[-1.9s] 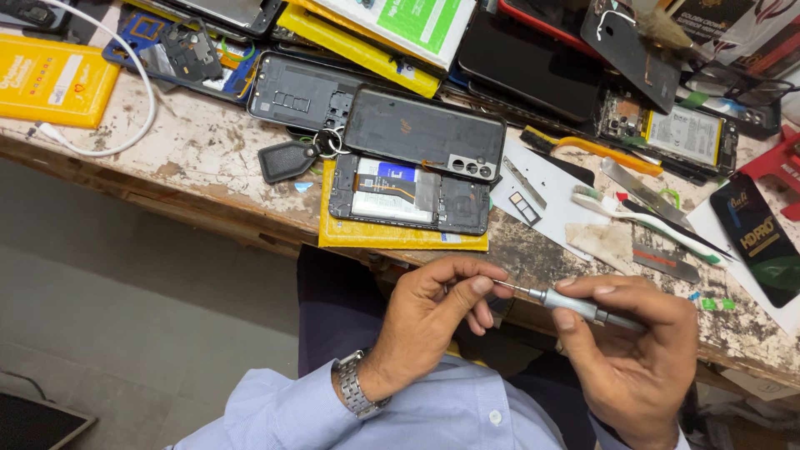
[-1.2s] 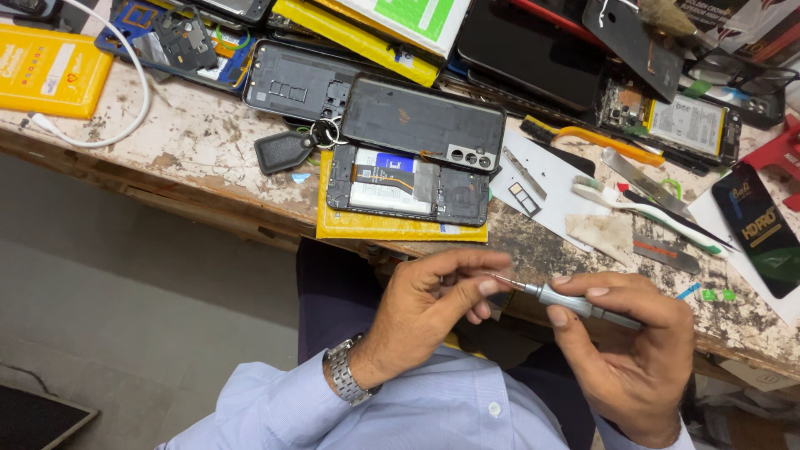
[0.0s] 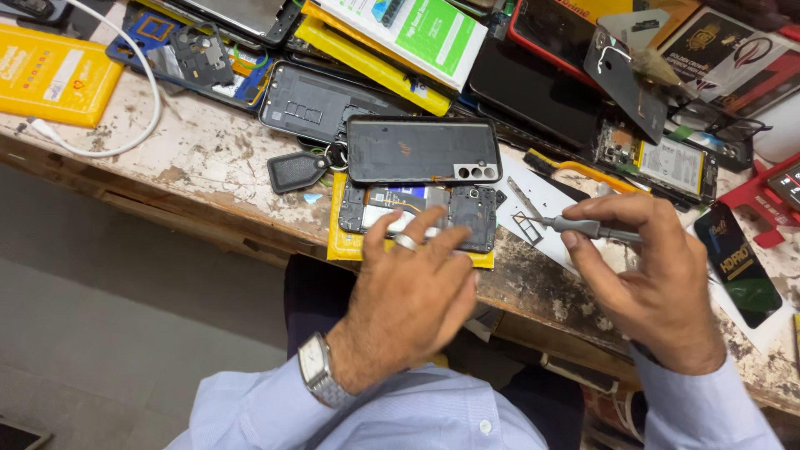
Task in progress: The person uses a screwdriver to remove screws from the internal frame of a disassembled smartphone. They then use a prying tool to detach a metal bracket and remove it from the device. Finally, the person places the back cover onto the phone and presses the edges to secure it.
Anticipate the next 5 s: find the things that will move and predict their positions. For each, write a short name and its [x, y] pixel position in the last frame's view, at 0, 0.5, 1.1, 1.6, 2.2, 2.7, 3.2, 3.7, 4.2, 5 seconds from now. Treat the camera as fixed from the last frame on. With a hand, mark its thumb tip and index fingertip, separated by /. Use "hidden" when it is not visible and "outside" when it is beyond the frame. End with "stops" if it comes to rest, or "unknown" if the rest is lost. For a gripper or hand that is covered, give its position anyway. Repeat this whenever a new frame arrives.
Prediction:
silver precision screwdriver: [588, 229] [562, 202] [549, 204] [518, 200] [522, 203] [536, 204] [527, 198] [567, 167] [556, 201] [542, 246]
left hand: [474, 283]/[459, 269] [482, 304]/[466, 288] [477, 303]/[466, 285] [482, 305]/[468, 285] [484, 305]/[468, 284] [484, 306]/[469, 285] [486, 311]/[469, 289] [486, 311]/[468, 286] [500, 308]/[485, 279] [462, 272]/[453, 239]
right hand: [568, 235]/[596, 207] [535, 217]/[538, 185] [517, 217]/[517, 192] [508, 207]/[501, 171] [508, 221]/[501, 185] [512, 214]/[498, 182] [503, 211]/[499, 179] [547, 172]/[556, 149] [572, 241]/[576, 230] [510, 215]/[503, 193]

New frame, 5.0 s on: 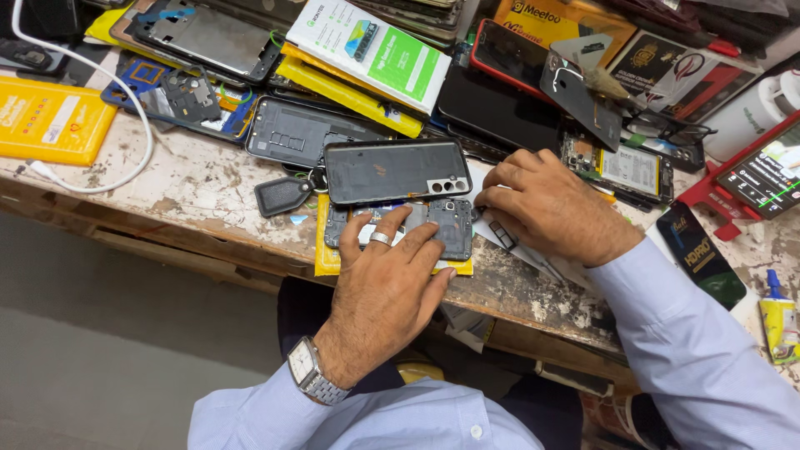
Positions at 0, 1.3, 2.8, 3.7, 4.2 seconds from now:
white and green toothbrush: hidden [596, 234] [500, 217] [504, 217] [509, 220]
left hand: [448, 278]/[437, 247] [452, 266]/[446, 250] [444, 258]/[440, 243] stops
right hand: [489, 222]/[481, 202] [600, 250]/[607, 231] [521, 237]/[472, 207] [527, 234]/[480, 209] [520, 225]/[483, 207]

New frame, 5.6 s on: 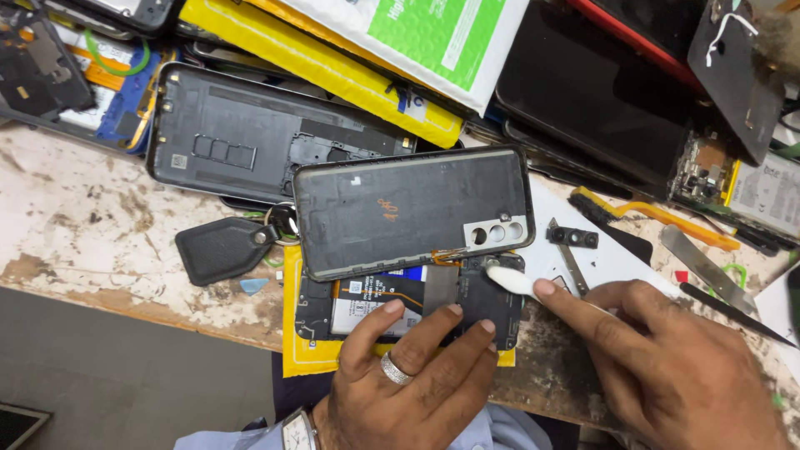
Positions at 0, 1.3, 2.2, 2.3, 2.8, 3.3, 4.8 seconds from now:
silver precision screwdriver: [585, 286] [585, 286] [585, 286] [600, 289] [606, 291] [673, 347] [616, 398]
white and green toothbrush: [578, 307] [705, 324] [704, 384] stops
left hand: [468, 363]/[481, 362] [491, 375]/[495, 361] [405, 409]/[399, 376] [426, 422]/[422, 396] [433, 432]/[438, 422] outside outside/[505, 416]
right hand: [602, 351]/[559, 298] [686, 320]/[699, 310] [612, 352]/[613, 336] [599, 372]/[600, 351] [637, 365]/[652, 343] [680, 424]/[711, 409] outside

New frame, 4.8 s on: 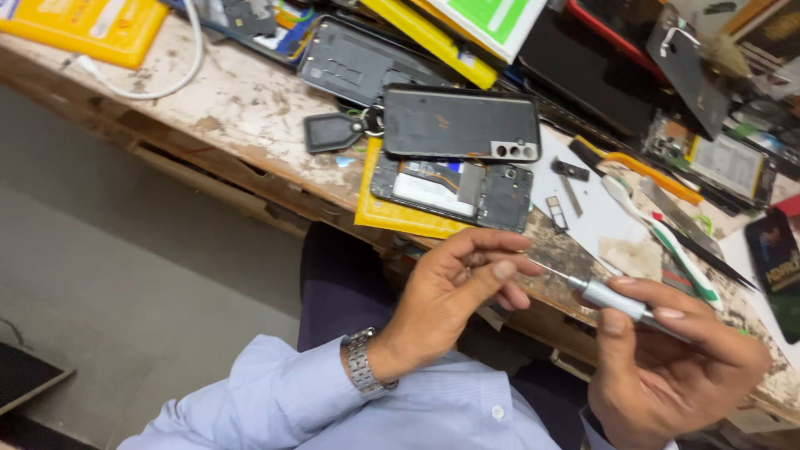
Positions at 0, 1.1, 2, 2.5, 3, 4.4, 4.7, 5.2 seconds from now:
silver precision screwdriver: [618, 302] [587, 319] [594, 327] [588, 324] [618, 316] [601, 190] [483, 143] [455, 150]
left hand: [507, 267]/[525, 244] [502, 276]/[517, 271] [507, 275]/[519, 274] [507, 276]/[519, 276] [513, 286]/[531, 255] [383, 217]/[382, 200] [398, 233]/[387, 218] [407, 236]/[383, 220]
right hand: [621, 311]/[684, 316] [583, 331]/[637, 324] [581, 334]/[643, 336] [580, 332]/[639, 331] [611, 321]/[678, 329] [587, 206]/[635, 183] [462, 150]/[465, 113] [438, 163]/[435, 129]

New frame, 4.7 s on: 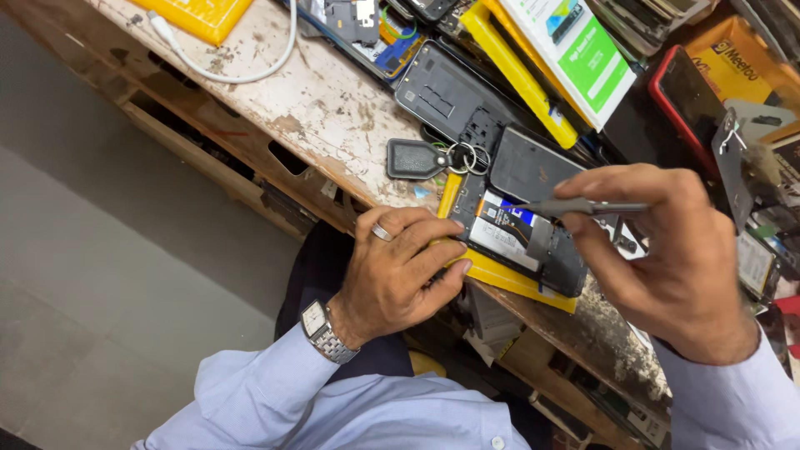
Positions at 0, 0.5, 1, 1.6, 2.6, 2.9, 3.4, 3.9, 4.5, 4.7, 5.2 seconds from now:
silver precision screwdriver: [578, 207] [537, 202] [524, 195] [535, 208] [545, 174] [545, 174] [542, 174] [543, 178] [534, 173] [532, 173] [519, 170]
left hand: [464, 267]/[459, 250] [469, 271]/[454, 251] [467, 272]/[454, 248] [497, 261]/[479, 190] [490, 255]/[473, 212] [490, 255]/[472, 212] [490, 255]/[472, 212] [494, 262]/[478, 203] stops
right hand: [571, 212]/[601, 183] [536, 214]/[555, 186] [519, 220]/[531, 186] [526, 234]/[535, 196] [544, 186]/[554, 154] [542, 189]/[552, 154] [543, 186]/[553, 155] [546, 189]/[561, 168] [537, 193]/[533, 160] [537, 192]/[536, 162] [532, 188]/[514, 154]

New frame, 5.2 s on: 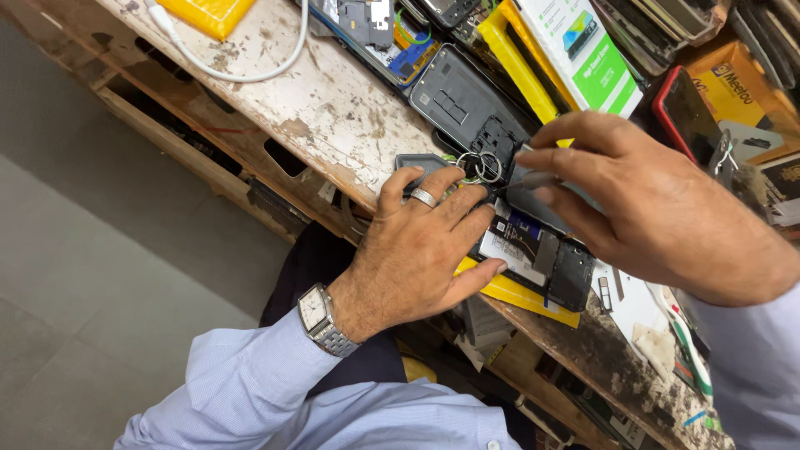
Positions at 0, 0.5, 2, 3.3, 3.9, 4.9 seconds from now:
silver precision screwdriver: [531, 179] [531, 182] [537, 166] [704, 317] [671, 315] hidden
black phone back cover with camera cutouts: [538, 196] [538, 196] [538, 196] [538, 196] [644, 228] [688, 276]
left hand: [499, 266]/[484, 212] [499, 268]/[485, 213] [500, 268]/[486, 211] [515, 240]/[506, 184] [522, 169]/[524, 135] [519, 187]/[535, 171]
right hand: [544, 197]/[527, 162] [538, 201]/[527, 175] [539, 194]/[532, 153] [698, 307]/[703, 307] [659, 307]/[669, 297] [615, 274]/[635, 262]

